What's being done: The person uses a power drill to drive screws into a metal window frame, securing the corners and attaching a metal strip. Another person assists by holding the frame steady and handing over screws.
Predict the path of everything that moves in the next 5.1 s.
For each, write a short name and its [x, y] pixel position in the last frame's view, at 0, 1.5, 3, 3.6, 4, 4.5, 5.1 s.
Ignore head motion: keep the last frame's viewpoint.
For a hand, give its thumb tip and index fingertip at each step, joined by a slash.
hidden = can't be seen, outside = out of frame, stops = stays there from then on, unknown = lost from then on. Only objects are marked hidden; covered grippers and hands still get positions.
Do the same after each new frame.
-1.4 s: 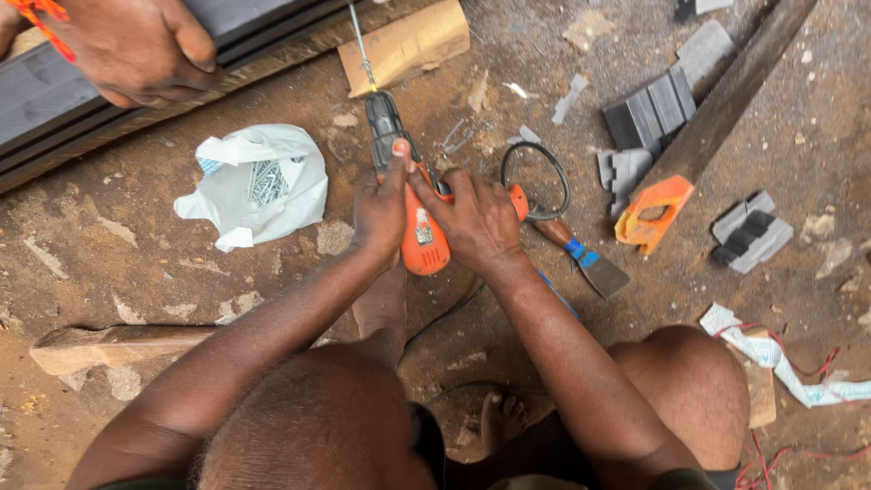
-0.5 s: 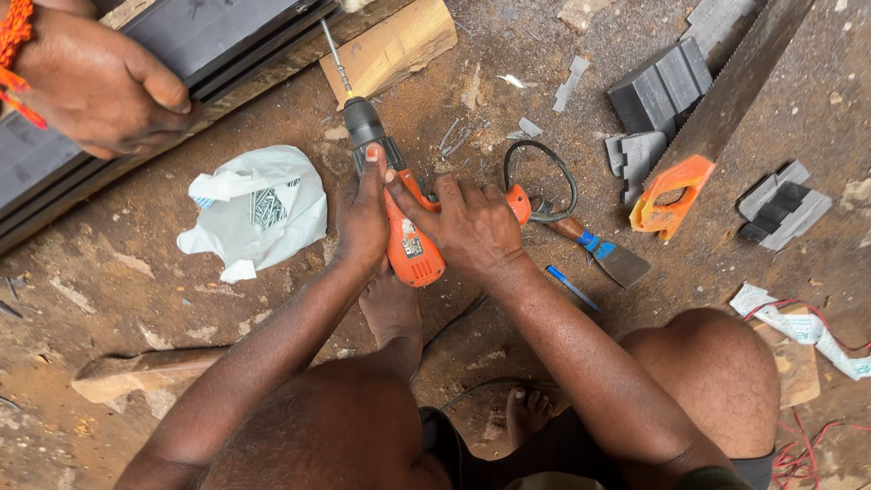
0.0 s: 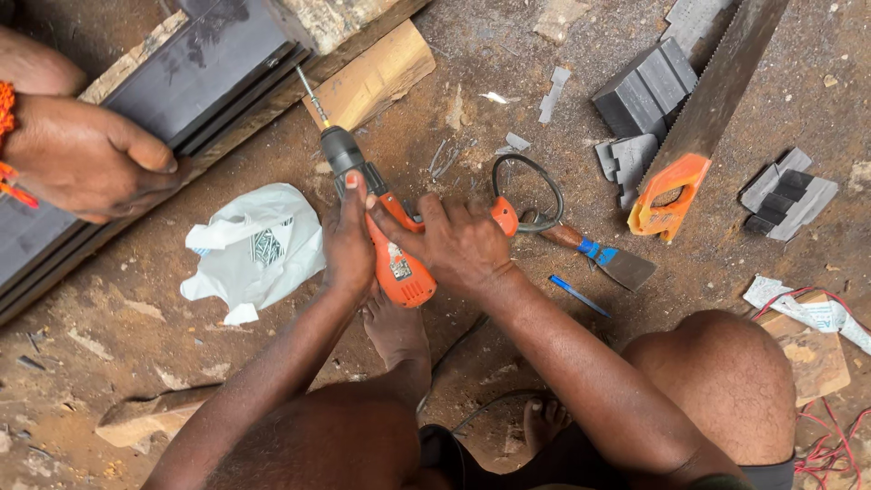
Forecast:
orange power drill: [385, 234] [390, 218] [380, 213] [382, 211] [382, 216] [380, 212] [376, 195]
left hand: [348, 181]/[375, 201] [342, 171]/[372, 184] [366, 195]/[369, 180] [365, 197]/[376, 187] [376, 208]/[378, 205] [368, 215]/[376, 194] [353, 192]/[376, 180]
right hand: [412, 233]/[372, 209] [411, 222]/[373, 193] [425, 211]/[371, 181] [421, 213]/[380, 190] [422, 217]/[378, 193] [418, 211]/[370, 193] [417, 199]/[363, 174]

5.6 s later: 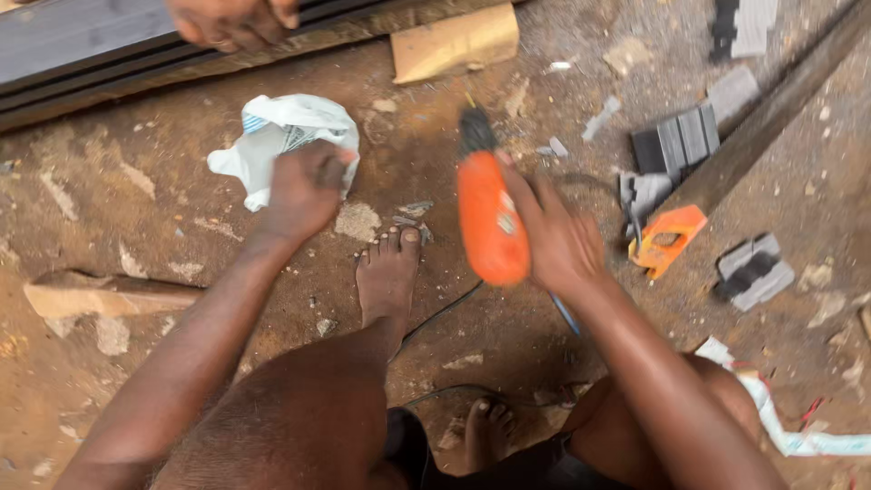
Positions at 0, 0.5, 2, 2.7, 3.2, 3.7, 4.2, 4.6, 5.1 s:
orange power drill: [491, 207] [511, 245] [567, 276] [495, 268] [461, 199] [460, 191] stops
long silver screw: hidden hidden [403, 129] [426, 82] [423, 9] stops
left hand: [344, 157]/[345, 169] [317, 163]/[316, 156] [408, 134]/[421, 129] [439, 112]/[455, 117] [432, 52]/[451, 62] [429, 49]/[446, 57] [428, 50]/[446, 56] [428, 45]/[452, 51] [426, 44]/[445, 57]
right hand: [521, 249]/[508, 159] [497, 295]/[528, 213] [531, 323]/[537, 306] [499, 282]/[519, 236] [466, 211]/[484, 166] [464, 204]/[481, 156] [463, 204]/[482, 155] [464, 199]/[480, 151] [461, 205]/[477, 160]

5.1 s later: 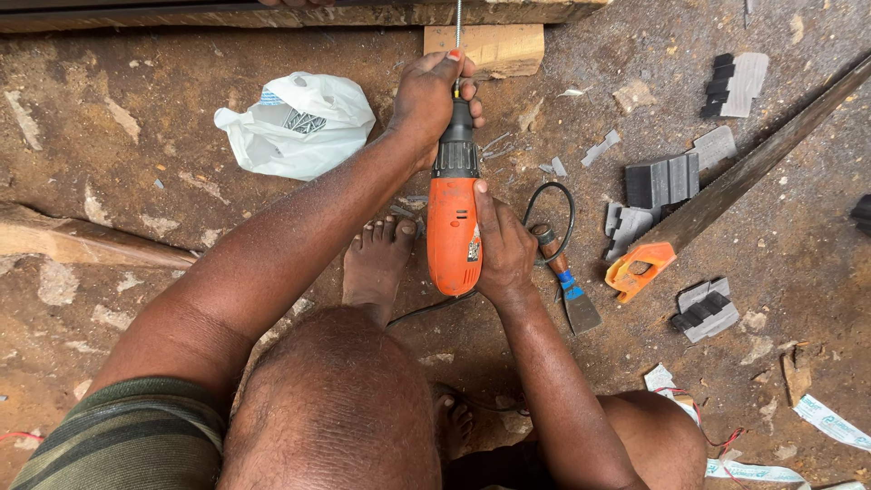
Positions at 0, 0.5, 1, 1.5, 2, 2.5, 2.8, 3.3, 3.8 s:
orange power drill: [455, 211] [455, 213] [458, 210] [456, 208] [452, 205] [451, 205] [449, 203] [456, 191] [458, 187]
left hand: [454, 55]/[470, 72] [454, 53]/[470, 72] [455, 50]/[470, 70] [456, 48]/[470, 69] [459, 43]/[472, 63] [461, 43]/[471, 65] [465, 47]/[474, 65] [470, 153]/[465, 186] [473, 138]/[465, 165]
right hand: [457, 222]/[487, 183] [459, 220]/[486, 181] [459, 219]/[490, 177] [457, 218]/[489, 177] [457, 219]/[484, 177] [462, 217]/[481, 175] [465, 220]/[475, 171] [479, 214]/[476, 166] [477, 213]/[478, 160]

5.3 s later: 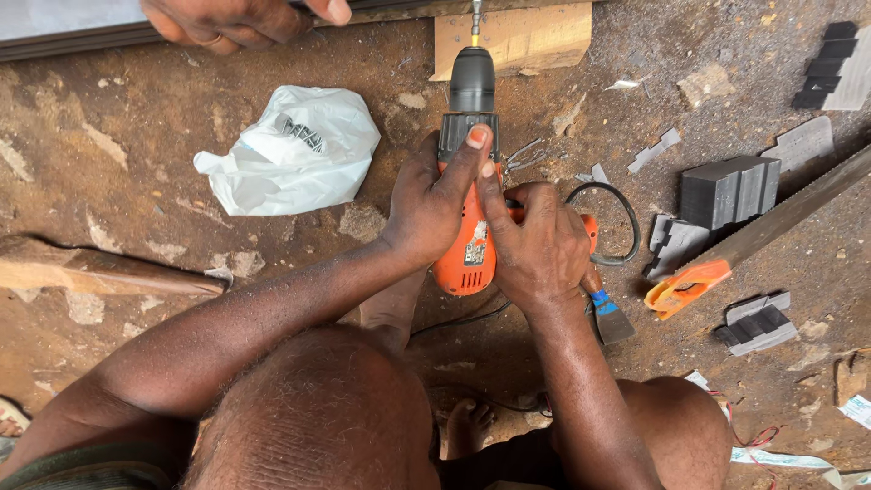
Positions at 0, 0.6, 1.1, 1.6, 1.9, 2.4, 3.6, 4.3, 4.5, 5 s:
orange power drill: [468, 191] [471, 184] [473, 174] [571, 348] [584, 341] [577, 338] outside hidden hidden hidden
left hand: [476, 143]/[476, 158] [470, 134]/[479, 155] [462, 97]/[486, 129] [269, 179]/[281, 174] [294, 158]/[295, 148] [305, 151]/[306, 148] [31, 256]/[50, 239] outside outside unknown
right hand: [500, 216]/[481, 168] [506, 204]/[478, 160] [505, 193]/[470, 135] [527, 387]/[544, 335] [539, 388]/[548, 336] [533, 384]/[545, 331] outside unknown

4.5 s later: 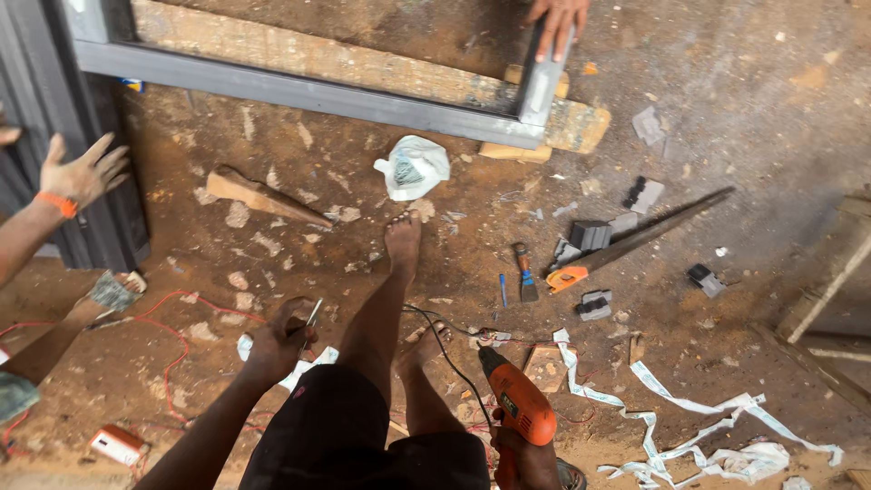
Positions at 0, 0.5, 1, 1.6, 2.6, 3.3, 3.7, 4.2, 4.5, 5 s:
orange power drill: [520, 400] [511, 387] [450, 378] [269, 345] outside [51, 232] [96, 238] [78, 184] [109, 192] [122, 204]
long silver screw: [313, 314] [319, 316] [248, 275] [34, 258] outside outside [35, 93] [70, 57] [120, 81] [125, 91]
left hand: [310, 329]/[310, 305] [318, 326]/[332, 311] [249, 295]/[256, 292] [43, 275]/[63, 283] outside outside [39, 109]/[59, 120] [78, 86]/[98, 102] [123, 98]/[132, 101] [130, 107]/[142, 116]
right hand: [498, 429]/[504, 405] [485, 411]/[495, 387] [418, 396]/[435, 370] [237, 383]/[262, 355] outside [30, 264]/[37, 234] [93, 216]/[141, 206] [95, 198]/[75, 154] [122, 192]/[100, 148] [122, 221]/[97, 170]

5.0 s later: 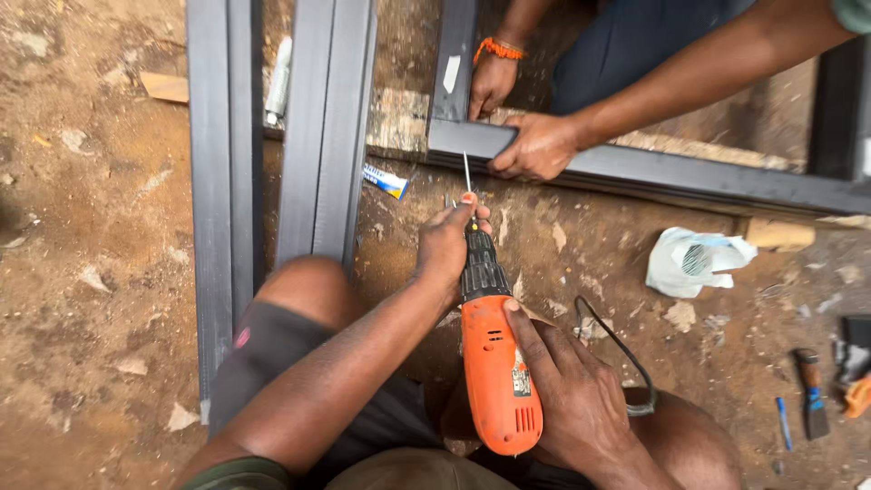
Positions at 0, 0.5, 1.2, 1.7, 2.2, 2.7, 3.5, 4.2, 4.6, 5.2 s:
orange power drill: [497, 354] [455, 360] [460, 355] [463, 351] [466, 341] [466, 337] [463, 327] stops
long silver screw: [467, 174] [467, 185] [485, 187] [481, 182] [483, 184] [471, 175] stops
left hand: [470, 197]/[482, 209] [469, 213]/[478, 231] [483, 219]/[493, 234] [481, 211]/[493, 225] [486, 209]/[495, 225] [476, 205]/[487, 217] [466, 211]/[475, 216] stops
right hand: [519, 387]/[521, 302] [460, 398]/[474, 339] [458, 393]/[487, 322] [464, 392]/[489, 309] [468, 384]/[488, 304] [459, 368]/[489, 307] [471, 352]/[483, 300] [465, 348]/[482, 299] stops

